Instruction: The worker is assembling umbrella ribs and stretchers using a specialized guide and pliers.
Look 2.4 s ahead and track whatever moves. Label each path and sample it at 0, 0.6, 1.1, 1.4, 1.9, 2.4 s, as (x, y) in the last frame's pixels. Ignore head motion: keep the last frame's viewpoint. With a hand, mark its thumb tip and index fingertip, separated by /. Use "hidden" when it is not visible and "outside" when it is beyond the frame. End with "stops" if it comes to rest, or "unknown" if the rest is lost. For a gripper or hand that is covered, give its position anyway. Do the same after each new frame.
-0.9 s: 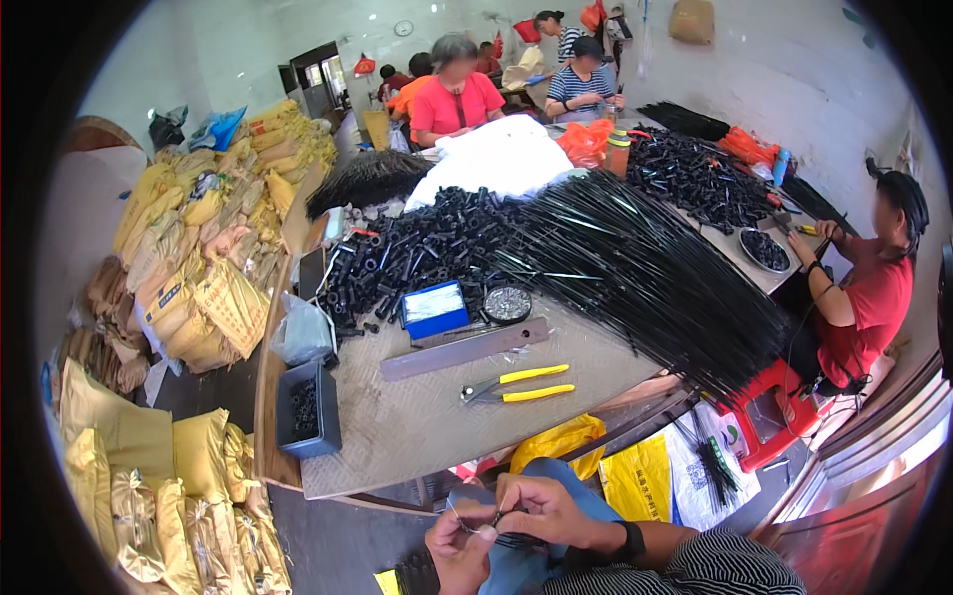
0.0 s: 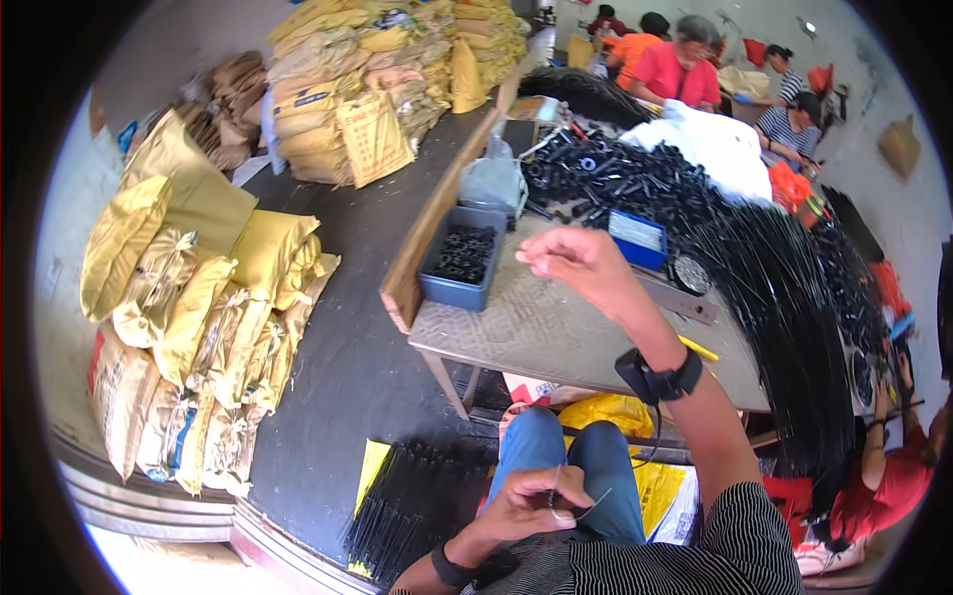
bundle of black umbrella ribs threaded on wire: (554, 504) (519, 498) (522, 502) (620, 440) (676, 423) (670, 432)
small black plastic umbrella runner: hidden hidden (468, 267) (647, 376) (705, 389) (694, 399)
left hand: (571, 525)/(582, 508) (535, 515)/(544, 498) (540, 512)/(537, 493) (637, 439)/(634, 410) (688, 418)/(684, 396) (679, 424)/(671, 393)
right hand: (538, 262)/(528, 260) (465, 247)/(463, 241) (479, 279)/(478, 263) (659, 383)/(655, 363) (699, 421)/(711, 388) (693, 408)/(701, 395)

